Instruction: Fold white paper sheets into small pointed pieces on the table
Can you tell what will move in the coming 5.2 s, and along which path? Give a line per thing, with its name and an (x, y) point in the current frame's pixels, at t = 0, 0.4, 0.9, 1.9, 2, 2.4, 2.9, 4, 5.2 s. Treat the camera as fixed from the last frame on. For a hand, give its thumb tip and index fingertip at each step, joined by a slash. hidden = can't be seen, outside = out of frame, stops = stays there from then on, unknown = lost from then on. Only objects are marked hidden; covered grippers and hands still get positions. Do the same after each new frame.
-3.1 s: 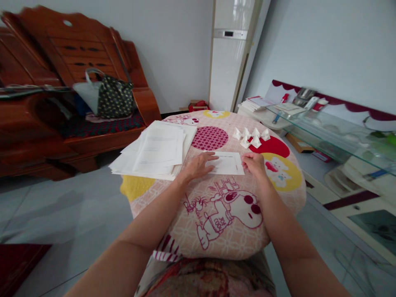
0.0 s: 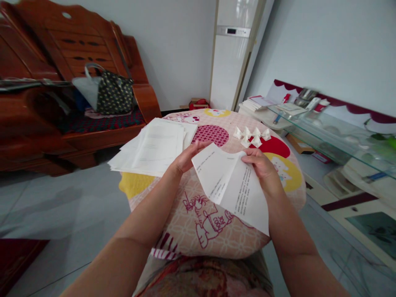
white printed paper sheet: (233, 180) (224, 195) (222, 198) (220, 196) (220, 196) (220, 195) (220, 194) (226, 175) (229, 175)
left hand: (201, 141)/(214, 147) (216, 153)/(222, 151) (226, 165)/(220, 167) (227, 163)/(224, 165) (227, 164)/(223, 165) (226, 164)/(224, 164) (221, 164)/(219, 165) (212, 164)/(214, 155) (212, 163)/(213, 154)
right hand: (242, 159)/(237, 159) (229, 172)/(227, 173) (230, 168)/(230, 171) (227, 166)/(235, 172) (227, 166)/(234, 171) (227, 166)/(232, 171) (230, 172)/(234, 174) (245, 158)/(242, 160) (244, 164)/(245, 172)

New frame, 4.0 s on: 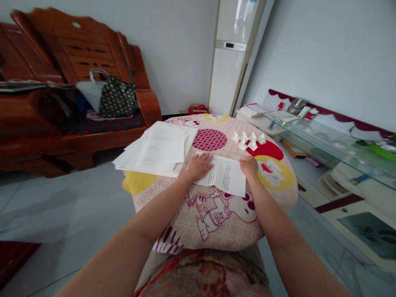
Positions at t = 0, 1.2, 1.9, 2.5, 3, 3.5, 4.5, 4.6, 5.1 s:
white printed paper sheet: (224, 175) (227, 176) (233, 177) (234, 178) (235, 179) (239, 175) (244, 171) stops
white half sheet with a few printed lines: hidden hidden (210, 172) (209, 173) (210, 173) (206, 170) (200, 164) (206, 157) (195, 150)
left hand: (211, 165)/(213, 157) (211, 165)/(212, 157) (211, 164)/(212, 157) (211, 164)/(212, 157) (211, 164)/(212, 156) (203, 154)/(206, 147) (176, 152)/(177, 148) (175, 152)/(175, 146) (174, 152)/(174, 146)
right hand: (242, 160)/(240, 162) (241, 165)/(242, 174) (242, 175)/(245, 181) (243, 183)/(243, 183) (245, 188)/(243, 183) (251, 168)/(253, 162) (213, 164)/(212, 155) (217, 157)/(215, 149) (202, 149)/(200, 143)

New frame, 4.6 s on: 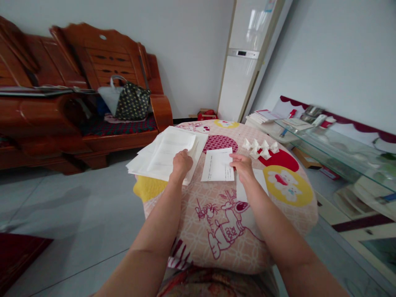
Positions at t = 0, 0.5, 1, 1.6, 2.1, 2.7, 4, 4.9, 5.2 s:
white printed paper sheet: (257, 183) (257, 183) (257, 183) (255, 186) (242, 178) (236, 178) (232, 178) stops
white half sheet with a few printed lines: (218, 165) (206, 157) (203, 155) stops
left hand: (186, 157)/(186, 152) (185, 157)/(185, 151) (196, 156)/(195, 152) (244, 208)/(252, 194) (229, 187)/(230, 190) (226, 186)/(219, 191) (216, 176)/(212, 161) stops
right hand: (228, 165)/(226, 156) (213, 155)/(211, 149) (230, 154)/(227, 149) (257, 173)/(254, 170) (247, 170)/(244, 168) (244, 190)/(247, 192) (241, 178)/(239, 178) stops

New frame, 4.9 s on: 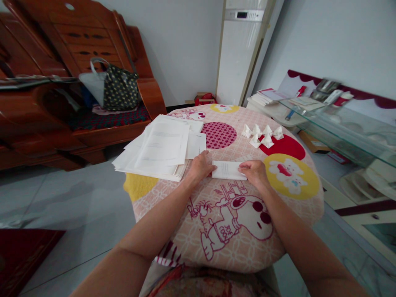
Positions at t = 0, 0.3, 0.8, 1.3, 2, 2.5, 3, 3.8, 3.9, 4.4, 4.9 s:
left hand: (213, 168)/(207, 153) (213, 168)/(208, 153) (213, 167)/(208, 152) (216, 168)/(229, 168) (227, 177)/(230, 170) (226, 177)/(231, 170) (226, 178)/(231, 170) (226, 177)/(231, 170) (226, 177)/(231, 171) (211, 177)/(227, 169) (217, 184)/(227, 168)
right hand: (239, 169)/(237, 168) (239, 169)/(238, 167) (239, 169)/(237, 167) (238, 168)/(238, 166) (242, 167)/(240, 164) (233, 169)/(230, 171) (234, 179)/(232, 180) (235, 176)/(235, 176) (233, 179)/(232, 179) (233, 181)/(233, 180) (237, 175)/(237, 175)

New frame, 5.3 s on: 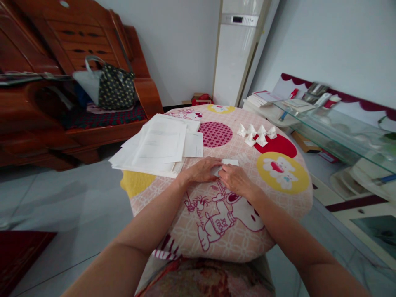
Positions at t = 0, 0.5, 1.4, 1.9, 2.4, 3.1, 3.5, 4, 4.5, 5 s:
left hand: (216, 178)/(225, 167) (212, 171)/(221, 165) (217, 168)/(217, 168) (212, 165)/(212, 158) (212, 165)/(211, 157) (212, 164)/(209, 154) (212, 164)/(209, 155) (211, 164)/(212, 156) (217, 168)/(225, 165) (221, 170)/(226, 164)
right hand: (222, 176)/(221, 177) (226, 173)/(223, 175) (230, 171)/(234, 174) (230, 166)/(229, 159) (231, 167)/(227, 165) (230, 167)/(227, 163) (230, 166)/(227, 164) (230, 166)/(227, 164) (228, 167)/(228, 164) (228, 170)/(228, 164)

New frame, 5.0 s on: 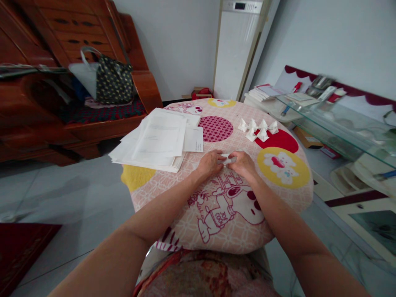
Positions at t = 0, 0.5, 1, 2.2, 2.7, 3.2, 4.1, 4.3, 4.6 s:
white printed paper sheet: (226, 160) (226, 161) (224, 161) (224, 162) (231, 160) (230, 167) (222, 167) stops
left hand: (221, 165)/(227, 159) (220, 165)/(226, 158) (215, 165)/(224, 158) (218, 164)/(224, 156) (224, 162)/(227, 164) (215, 171)/(221, 175) (209, 170)/(214, 174) (210, 170)/(215, 174) (216, 168)/(217, 170)
right hand: (228, 165)/(228, 159) (233, 164)/(228, 158) (230, 165)/(228, 158) (230, 164)/(225, 160) (234, 155)/(233, 151) (240, 167)/(239, 166) (227, 178)/(225, 178) stops

